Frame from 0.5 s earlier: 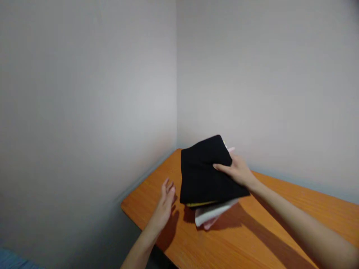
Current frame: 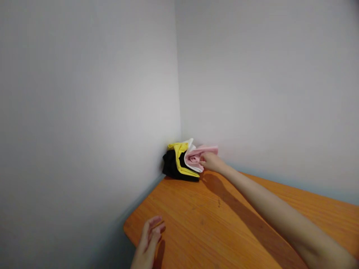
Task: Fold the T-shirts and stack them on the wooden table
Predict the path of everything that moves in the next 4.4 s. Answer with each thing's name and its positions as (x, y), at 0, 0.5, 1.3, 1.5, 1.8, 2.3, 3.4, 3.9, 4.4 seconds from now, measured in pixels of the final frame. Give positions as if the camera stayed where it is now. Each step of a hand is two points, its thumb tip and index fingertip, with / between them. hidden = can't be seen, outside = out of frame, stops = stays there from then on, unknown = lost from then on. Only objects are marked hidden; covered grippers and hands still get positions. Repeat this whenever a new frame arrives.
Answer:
pink T-shirt: (196, 156) (212, 158) outside outside outside hidden hidden hidden hidden
white T-shirt: (188, 153) (194, 161) stops
left hand: (157, 226)/(159, 220) (204, 193)/(204, 179) (311, 233)/(290, 224) outside outside unknown
right hand: (199, 162)/(202, 163) (212, 165)/(213, 167) unknown

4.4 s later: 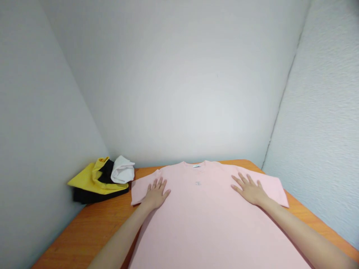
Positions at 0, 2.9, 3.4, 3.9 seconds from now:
pink T-shirt: (208, 220) (185, 230) (190, 224) (188, 208)
right hand: (234, 186)/(233, 177) (149, 159)/(153, 157) (160, 164)/(160, 161) (168, 186)/(176, 172)

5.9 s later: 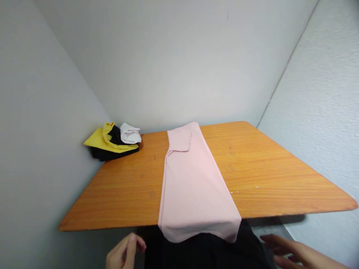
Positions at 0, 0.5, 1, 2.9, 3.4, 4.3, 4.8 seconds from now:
pink T-shirt: (194, 183) (198, 185) (205, 188) (304, 171) stops
white T-shirt: (130, 134) (130, 134) (130, 134) (130, 134) (129, 136) (201, 195) (179, 208)

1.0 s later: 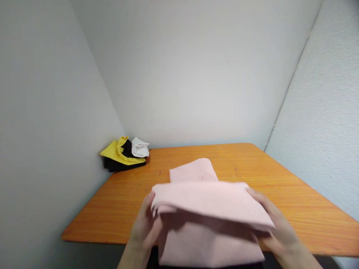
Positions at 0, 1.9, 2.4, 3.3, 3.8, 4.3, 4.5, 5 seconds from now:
pink T-shirt: (208, 209) (295, 194) stops
white T-shirt: (140, 148) (140, 148) (138, 150) (204, 218) (179, 230) (155, 223) (157, 229) (141, 242)
left hand: (152, 181)/(167, 180) (222, 194)/(210, 176) (135, 150)/(137, 150) (183, 228)/(178, 234) (151, 225)/(157, 223) (140, 243)/(146, 221) (150, 224)/(159, 220) (136, 246)/(148, 237)

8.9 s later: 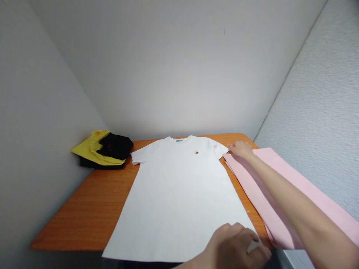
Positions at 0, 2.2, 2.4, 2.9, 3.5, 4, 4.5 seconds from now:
white T-shirt: (181, 194) (170, 191) (165, 195) (166, 192) (172, 194) (164, 214) (165, 232)
right hand: (229, 145)/(234, 148) (160, 166)/(164, 155) (151, 168)/(160, 156) (150, 172)/(159, 158) (118, 254)/(116, 237) (209, 263)/(188, 256) (211, 235)/(214, 238)

